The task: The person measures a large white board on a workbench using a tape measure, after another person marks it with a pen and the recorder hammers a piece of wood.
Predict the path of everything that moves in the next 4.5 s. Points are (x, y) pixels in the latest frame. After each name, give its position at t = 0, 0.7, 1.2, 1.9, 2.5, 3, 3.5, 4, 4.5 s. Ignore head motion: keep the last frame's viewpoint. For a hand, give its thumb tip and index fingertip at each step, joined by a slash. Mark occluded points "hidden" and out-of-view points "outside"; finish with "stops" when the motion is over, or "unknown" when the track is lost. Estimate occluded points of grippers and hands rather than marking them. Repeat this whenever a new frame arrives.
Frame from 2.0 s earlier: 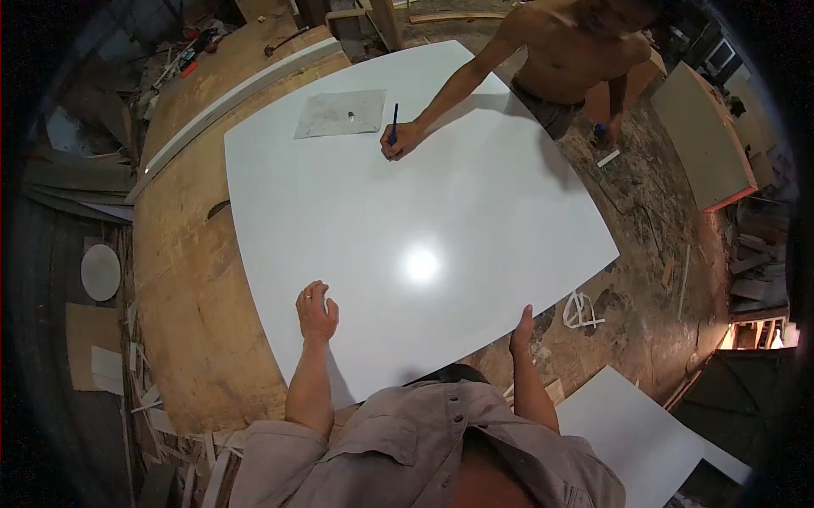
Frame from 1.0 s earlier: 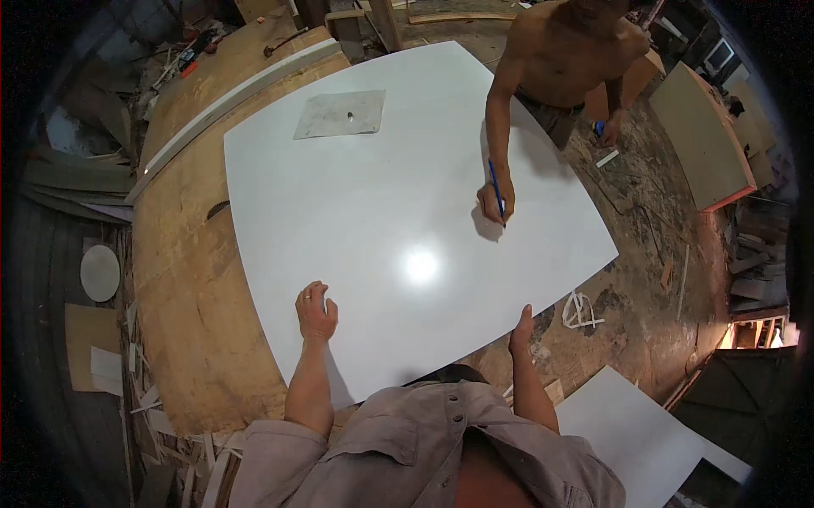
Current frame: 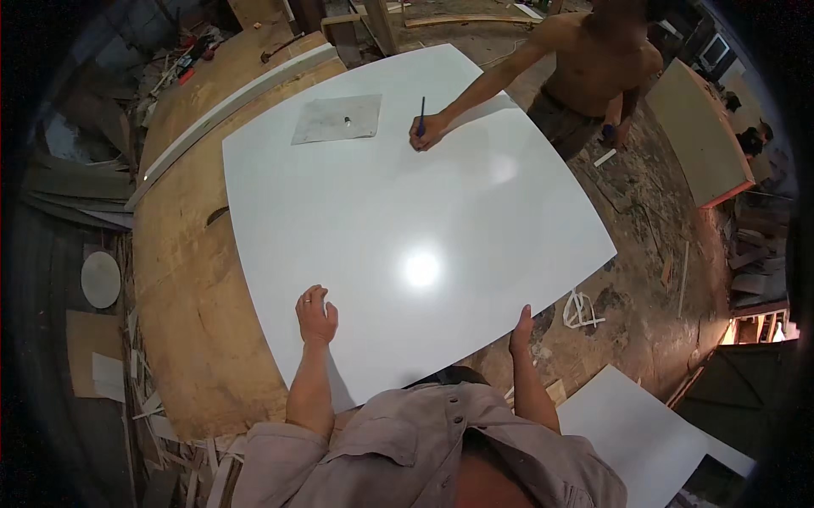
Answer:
large white board: (406, 225) (406, 225) (393, 210) (394, 226) (417, 267) (440, 308) (439, 324) (424, 343) (395, 349)
left hand: (327, 305)/(324, 293) (328, 304)/(325, 293) (328, 304)/(324, 292) (287, 339)/(270, 343) (312, 386)/(298, 386) (330, 432)/(314, 434) (349, 473)/(338, 473) (320, 487)/(310, 487) (283, 487)/(276, 486)
right hand: (527, 305)/(515, 301) (526, 305)/(512, 307) (532, 302)/(519, 296) (546, 294)/(535, 287) (570, 341)/(559, 330) (580, 386)/(568, 378) (588, 407)/(573, 400) (560, 438)/(546, 432) (511, 465)/(500, 462)

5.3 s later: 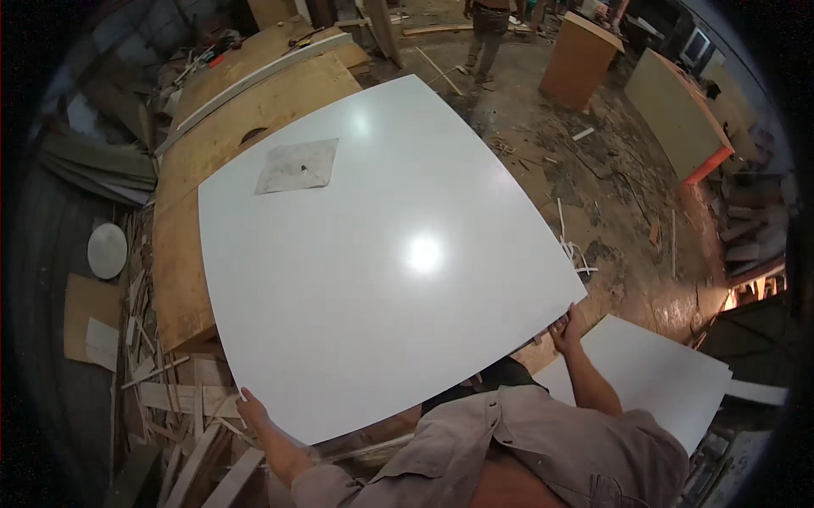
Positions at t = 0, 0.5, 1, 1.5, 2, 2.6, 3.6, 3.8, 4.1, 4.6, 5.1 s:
large white board: (375, 254) (372, 259) (351, 255) (370, 256) (342, 234) stops
yellow tape measure: hidden hidden hidden (295, 56) (295, 56) (295, 56) (295, 56) (295, 56) (297, 53) (284, 43) (288, 36)
left hand: (246, 388)/(241, 399) (323, 409)/(308, 411) (437, 275)/(424, 270) (517, 214)/(503, 208) (491, 157)/(479, 153) (465, 153)/(455, 158) (349, 65)/(344, 70) (340, 75)/(338, 81) (340, 85)/(339, 90) (349, 81)/(347, 85) (347, 90)/(349, 100)
right hand: (572, 308)/(557, 308) (582, 294)/(567, 296) (573, 279)/(570, 287) (601, 242)/(599, 247) (576, 203)/(574, 211) (510, 146)/(511, 152) (397, 70)/(399, 73) (349, 53)/(346, 54) (301, 64)/(291, 61) (285, 54)/(279, 54) (326, 47)/(325, 47)

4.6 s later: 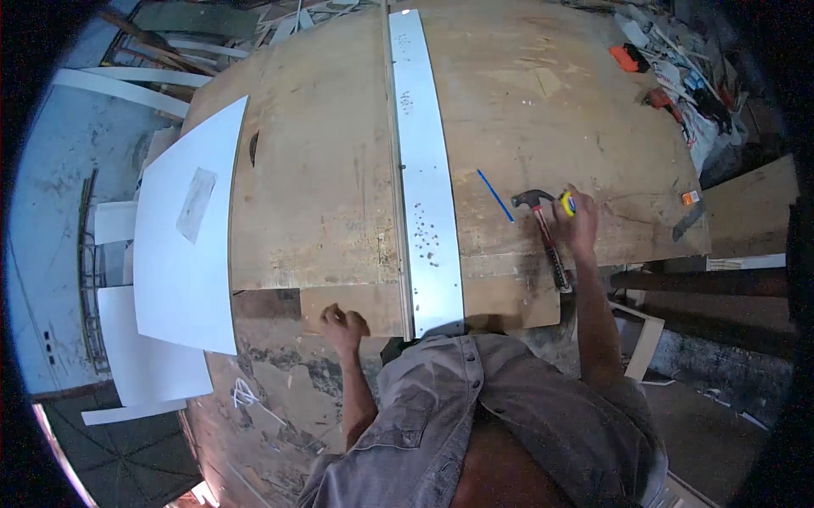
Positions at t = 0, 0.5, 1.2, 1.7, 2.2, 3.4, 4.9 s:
yellow tape measure: (567, 203) (587, 217) stops
T-shaped wooden saw fence with white top: (424, 165) (424, 165) (424, 165) (436, 154) (396, 150) (370, 164) (364, 164)
red-handled claw hammer: (546, 234) (546, 234) (546, 234) (546, 234) (546, 234) (541, 228) (441, 266)
left hand: (349, 312)/(337, 306) (327, 300)/(308, 294) (338, 297)/(321, 293) (347, 284)/(325, 283) (395, 289)/(396, 282) (242, 312)/(243, 295) (239, 300)/(241, 280)
right hand: (559, 207)/(569, 191) (563, 314)/(572, 311) (549, 315)/(549, 311) (523, 317)/(525, 305) (494, 334)/(508, 325) (538, 255)/(540, 246) (415, 280)/(418, 276)

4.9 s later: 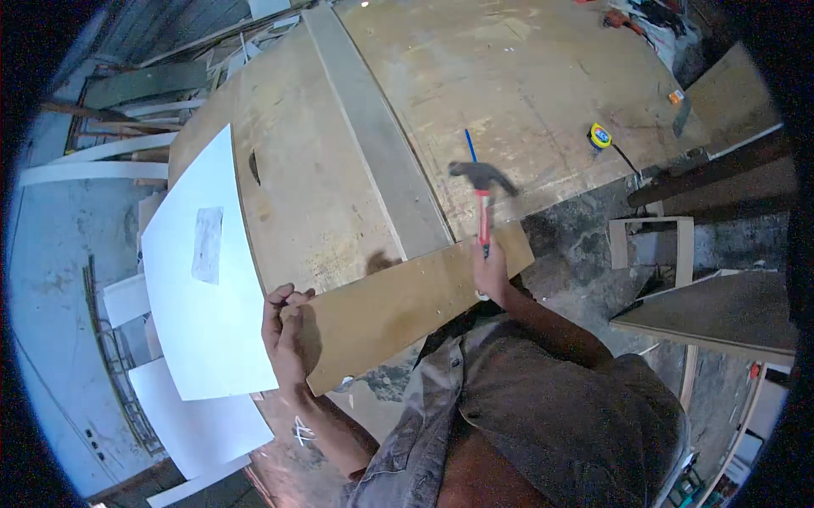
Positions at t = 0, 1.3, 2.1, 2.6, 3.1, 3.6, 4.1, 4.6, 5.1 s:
T-shaped wooden saw fence with white top: (379, 140) (372, 128) (368, 102) (365, 105) (360, 118) (354, 120) (344, 141) (350, 126) (359, 122)
red-handled claw hammer: (483, 218) (466, 107) (406, 63) (394, 71) (389, 67) (384, 16) (343, 34) (335, 50) (438, 80)
left hand: (294, 312)/(289, 291) (310, 308)/(301, 328) (306, 311)/(303, 330) (322, 322)/(320, 337) (314, 334)/(316, 352) (297, 323)/(318, 354) (313, 369)/(316, 385) (326, 369)/(342, 379) (366, 311)/(356, 312)
right hand: (463, 241)/(462, 237) (465, 145)/(469, 152) (395, 108)/(398, 110) (391, 119)/(396, 121) (391, 121)/(396, 124) (372, 38)/(370, 44) (344, 50)/(352, 59) (338, 68)/(342, 80) (454, 116)/(456, 120)

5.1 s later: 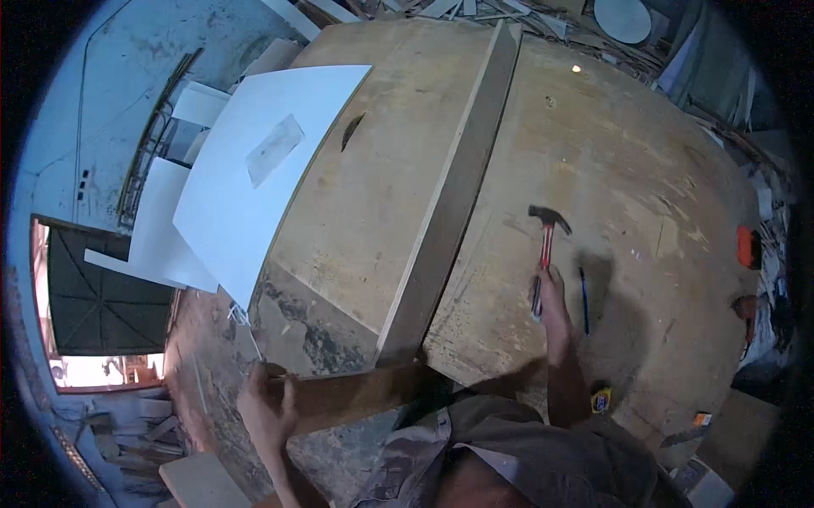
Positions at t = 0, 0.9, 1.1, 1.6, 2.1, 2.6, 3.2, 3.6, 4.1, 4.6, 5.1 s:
T-shaped wooden saw fence with white top: (455, 203) (424, 325) (455, 300) (459, 281) (459, 281) (459, 281) (485, 273) (485, 271) (486, 267) (492, 267) (483, 278)
red-handled claw hammer: (546, 251) (514, 448) (502, 481) (488, 488) (501, 444) (462, 397) (466, 392) (451, 367) (454, 345) (441, 404) (413, 421)
left hand: (286, 380)/(280, 375) (517, 479)/(529, 458) (554, 455)/(565, 431) (476, 467)/(505, 462) (469, 433)/(480, 423) (448, 381)/(459, 359) (452, 308)/(455, 277) (452, 305)/(454, 274) (453, 306)/(453, 272) (455, 304)/(464, 276) (408, 375)/(421, 373)
right hand: (540, 267)/(538, 270) (512, 450)/(524, 433) (492, 492)/(506, 478) outside/(496, 501) (514, 480)/(531, 460) (485, 388)/(480, 390) (508, 388)/(498, 388) (487, 335)/(479, 338) (483, 295)/(479, 300) (443, 393)/(443, 397) (432, 423)/(427, 429)

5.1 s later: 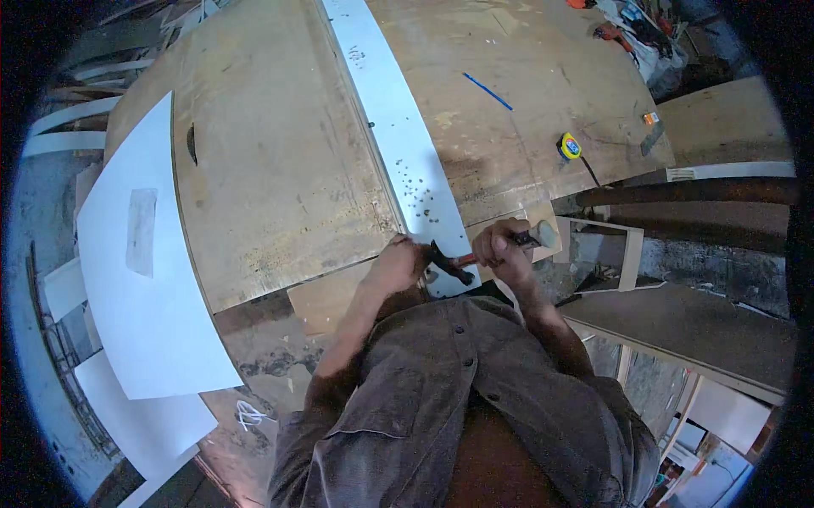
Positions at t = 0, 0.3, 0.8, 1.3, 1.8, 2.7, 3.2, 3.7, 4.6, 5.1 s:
red-handled claw hammer: (477, 257) (480, 266) (485, 262) (467, 265) (464, 232) (467, 223) (458, 218) (470, 202) (466, 208) (471, 210)
left hand: (420, 270)/(427, 259) (423, 286)/(424, 282) (428, 278)/(429, 276) (408, 260)/(407, 257) (408, 259)/(410, 252) (417, 209)/(417, 205) (418, 208)/(418, 205) (410, 176)/(412, 172) (419, 206)/(418, 203) (419, 211)/(418, 205)
right hand: (493, 235)/(495, 251) (504, 219)/(504, 243) (511, 232)/(503, 241) (517, 313)/(492, 276) (479, 279)/(476, 247) (473, 252)/(475, 236) (467, 246)/(468, 228) (472, 232)/(470, 224) (474, 239)/(475, 224) (474, 239)/(476, 224)

